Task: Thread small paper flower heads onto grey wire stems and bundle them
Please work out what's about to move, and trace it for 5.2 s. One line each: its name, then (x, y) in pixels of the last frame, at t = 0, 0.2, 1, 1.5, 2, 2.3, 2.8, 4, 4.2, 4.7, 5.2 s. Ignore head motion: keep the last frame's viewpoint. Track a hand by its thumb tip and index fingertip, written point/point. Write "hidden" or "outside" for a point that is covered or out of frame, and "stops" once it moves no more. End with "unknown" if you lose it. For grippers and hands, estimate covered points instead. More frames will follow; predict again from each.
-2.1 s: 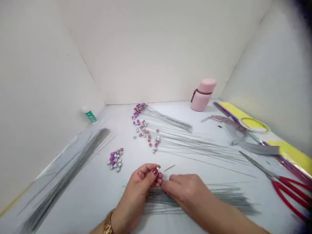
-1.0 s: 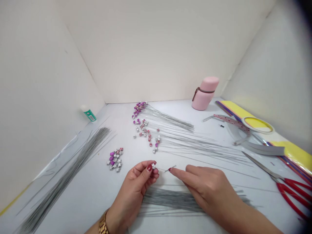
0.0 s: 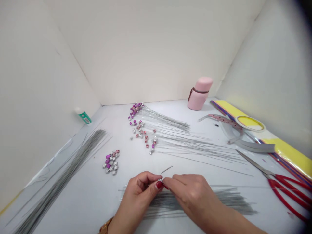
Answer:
short metal needle: (167, 169) (167, 169) (164, 174) (164, 170) (160, 179) (160, 180) (161, 181) (162, 190) (161, 187) (167, 169) (167, 169)
silver flower head: hidden hidden hidden (144, 169) (155, 176) (155, 177) (155, 178) (160, 188) (158, 185) hidden hidden
left hand: (163, 181)/(165, 184) (146, 165)/(147, 161) (115, 166)/(116, 169) (142, 168)/(144, 163) (154, 177)/(156, 173) (154, 177)/(156, 176) (155, 177)/(158, 177) (160, 186)/(163, 192) (161, 183)/(162, 187) (147, 172)/(153, 169) (146, 175)/(156, 171)
right hand: (171, 184)/(168, 191) (179, 165)/(174, 168) (167, 171)/(170, 177) (168, 172)/(163, 172) (166, 182)/(160, 191) (168, 184)/(163, 195) (170, 187)/(163, 196) (163, 190)/(162, 199) (166, 189)/(162, 201) (173, 169)/(168, 169) (168, 180)/(168, 186)

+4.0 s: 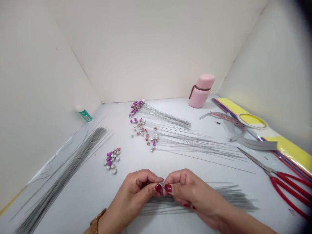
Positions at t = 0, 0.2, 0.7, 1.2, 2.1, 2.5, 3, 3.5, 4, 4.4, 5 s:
short metal needle: (163, 187) (162, 185) (167, 169) stops
silver flower head: (161, 185) (160, 182) hidden hidden hidden hidden (153, 170) (157, 173) (159, 173) (161, 177) (155, 138)
grey wire stem: hidden hidden hidden hidden hidden hidden (162, 171) (161, 173) (162, 175) (169, 163) (179, 146)
left hand: (162, 183)/(164, 189) (162, 180)/(163, 185) (148, 169)/(154, 166) (148, 173)/(158, 169) (157, 179)/(163, 173) (158, 182)/(164, 176) (151, 172)/(156, 168) (155, 170)/(161, 170) (158, 173)/(161, 173) (161, 178)/(163, 179) (135, 158)/(140, 159)
right hand: (165, 187)/(163, 197) (167, 186)/(164, 198) (174, 167)/(169, 167) (169, 178)/(170, 184) (170, 182)/(167, 188) (167, 185)/(166, 193) (173, 176)/(166, 176) (175, 177)/(164, 175) (175, 177)/(165, 179) (172, 181)/(165, 186) (185, 152)/(179, 147)

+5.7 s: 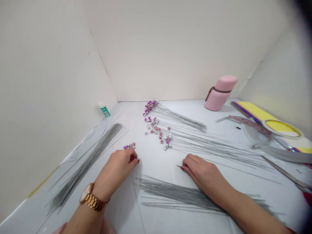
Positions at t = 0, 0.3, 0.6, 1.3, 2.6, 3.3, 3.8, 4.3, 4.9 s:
short metal needle: (180, 166) (180, 166) (180, 166) (180, 166) (180, 166) (180, 171) (183, 163) (177, 172) (178, 174)
silver flower head: hidden hidden (161, 160) (160, 158) (163, 160) (163, 161) (165, 163) (170, 168) (173, 171)
left hand: (137, 160)/(137, 164) (162, 163)/(160, 163) (161, 159)/(160, 158) (160, 157)/(160, 154) (161, 158)/(162, 156) (163, 159)/(163, 157) (165, 162)/(167, 158) (169, 167)/(173, 166) (173, 169)/(176, 172)
right hand: (185, 166)/(186, 171) (186, 167)/(184, 170) (195, 160)/(187, 151) (190, 170)/(184, 157) (189, 159)/(187, 164) (184, 169)/(183, 175) (184, 162)/(183, 162) (186, 178)/(176, 183) (185, 179)/(178, 189)

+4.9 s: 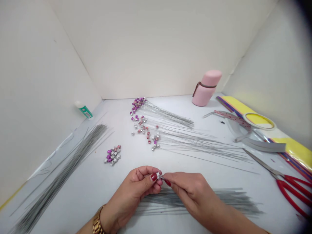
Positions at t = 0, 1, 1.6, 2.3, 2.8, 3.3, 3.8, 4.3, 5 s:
silver flower head: (158, 175) (161, 183) (159, 175) (144, 157) (146, 159) (154, 168) (155, 169) (165, 177) (164, 158)
grey wire stem: hidden hidden hidden hidden (163, 182) (160, 174) (161, 171) (168, 180) (167, 178)
left hand: (158, 174)/(162, 176) (161, 183)/(163, 191) (158, 173)/(158, 177) (145, 160)/(146, 158) (147, 161)/(148, 159) (153, 168)/(156, 166) (154, 167)/(157, 165) (161, 184)/(165, 180) (158, 190)/(170, 184)
right hand: (171, 183)/(164, 194) (175, 193)/(165, 197) (172, 182)/(164, 184) (166, 196)/(170, 205) (176, 182)/(173, 190) (177, 182)/(162, 177) (180, 176)/(165, 172) (174, 182)/(167, 184) (173, 182)/(168, 179)

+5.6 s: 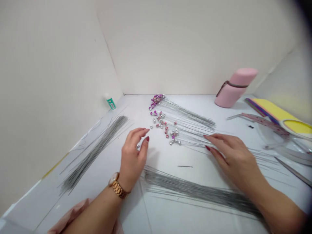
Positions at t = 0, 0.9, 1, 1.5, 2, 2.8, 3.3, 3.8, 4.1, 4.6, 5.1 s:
silver flower head: hidden (168, 157) (171, 160) (178, 167) (178, 167) (179, 173) (179, 169) (179, 169) (179, 168) (179, 168) (172, 158)
left hand: (146, 139)/(149, 131) (167, 154)/(168, 151) (172, 158)/(173, 155) (177, 164)/(178, 164) (180, 166)/(181, 167) (181, 174)/(182, 179) (183, 170)/(181, 174) (168, 152)/(168, 152) (166, 150)/(166, 149) (180, 163)/(181, 163) (171, 155)/(175, 154)
right hand: (210, 148)/(204, 139) (192, 164)/(188, 167) (190, 165)/(184, 165) (191, 172)/(183, 178) (191, 176)/(184, 183) (193, 183)/(184, 187) (190, 177)/(183, 181) (186, 175)/(186, 178) (187, 174)/(188, 182) (188, 177)/(181, 181) (201, 169)/(185, 161)

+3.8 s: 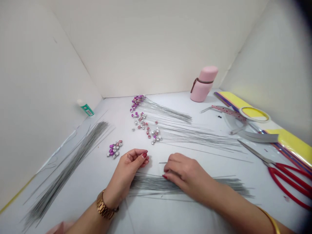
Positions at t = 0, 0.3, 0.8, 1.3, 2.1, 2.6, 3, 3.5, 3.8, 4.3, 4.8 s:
silver flower head: (159, 168) (159, 168) (159, 167) (152, 159) (156, 164) (163, 140) (163, 136) stops
silver flower head: hidden hidden hidden hidden hidden hidden hidden (143, 153) (148, 157) (153, 161) (156, 165)
grey wire stem: hidden hidden hidden (160, 159) (162, 166) (178, 143) hidden hidden hidden hidden hidden
left hand: (148, 154)/(149, 153) (146, 152)/(146, 150) (159, 163)/(160, 162) (150, 157)/(154, 154) (157, 166)/(158, 165) (141, 153)/(146, 154) (122, 146)/(125, 145) (142, 151)/(145, 152) (148, 156)/(150, 153) (151, 158)/(157, 158) (156, 161)/(160, 163)
right hand: (167, 172)/(167, 175) (168, 171)/(170, 179) (168, 175)/(163, 179) (177, 164)/(163, 160) (176, 169)/(166, 170) (182, 148)/(174, 144) (168, 162)/(171, 167) (168, 163)/(163, 161) (166, 163)/(166, 166) (166, 164)/(165, 170) (167, 170)/(159, 176)

